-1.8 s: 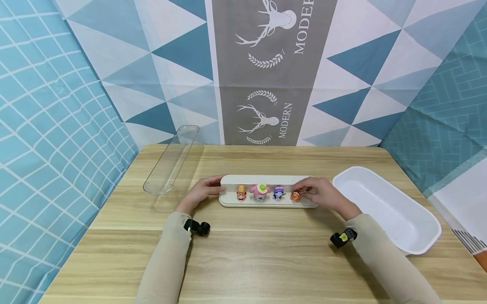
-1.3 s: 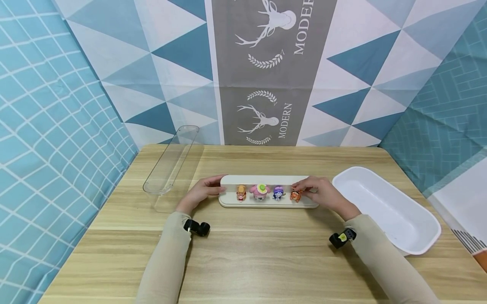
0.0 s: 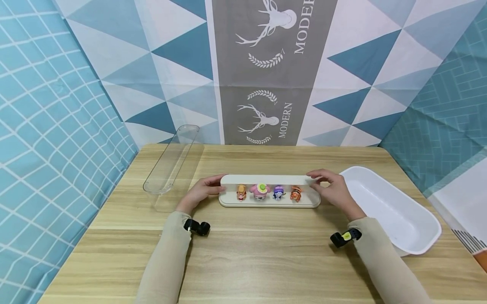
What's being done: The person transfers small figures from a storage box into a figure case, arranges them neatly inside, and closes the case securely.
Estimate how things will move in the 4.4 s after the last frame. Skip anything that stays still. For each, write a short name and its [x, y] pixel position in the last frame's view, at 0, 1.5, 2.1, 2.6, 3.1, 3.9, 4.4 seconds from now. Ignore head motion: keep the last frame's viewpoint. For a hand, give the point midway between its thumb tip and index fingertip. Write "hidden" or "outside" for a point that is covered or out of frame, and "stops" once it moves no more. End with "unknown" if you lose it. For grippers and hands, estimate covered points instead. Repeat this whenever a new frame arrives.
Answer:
white plastic storage box: [387, 210] [390, 210] [397, 211] stops
left hand: [222, 183] [221, 183] [221, 183] [221, 183] [221, 183] [213, 174] [191, 153]
right hand: [306, 180] [306, 182] [311, 184] [313, 188] stops

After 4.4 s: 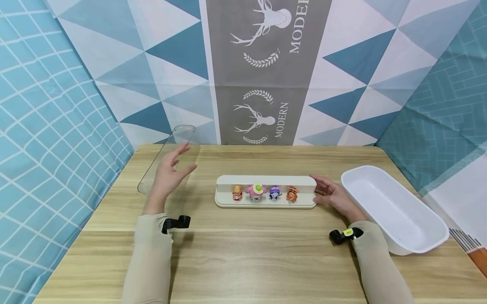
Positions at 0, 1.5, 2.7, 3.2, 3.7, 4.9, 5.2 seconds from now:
clear plastic case cover: [169, 165] [169, 165] [170, 167] [168, 166] [163, 168] [145, 170] [143, 170]
left hand: [186, 154] [150, 171] [150, 184] [148, 184] [140, 184] [120, 181] [118, 182]

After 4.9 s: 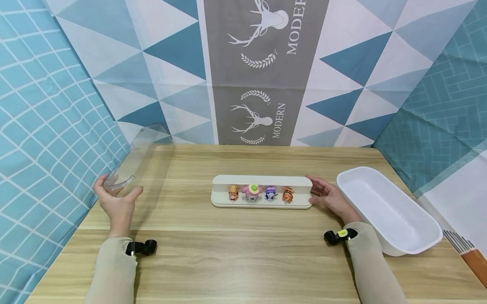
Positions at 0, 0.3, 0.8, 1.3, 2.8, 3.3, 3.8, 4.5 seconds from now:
clear plastic case cover: [142, 169] [140, 169] [140, 168] [144, 159] [191, 141] [209, 143] [224, 150] [241, 156]
left hand: [116, 180] [114, 181] [113, 180] [112, 177] [143, 159] [158, 153] [169, 152] [186, 153]

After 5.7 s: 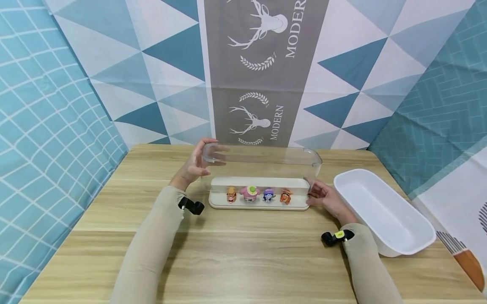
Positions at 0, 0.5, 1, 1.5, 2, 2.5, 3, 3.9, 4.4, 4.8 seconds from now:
clear plastic case cover: [261, 167] [263, 168] [265, 170] [265, 173] [264, 174] [264, 175] [264, 177] [262, 181] stops
left hand: [210, 156] [214, 158] [216, 160] [217, 162] [217, 164] [217, 164] [215, 168] [213, 174] stops
right hand: [302, 191] [302, 193] [306, 198] [302, 191] [305, 198] stops

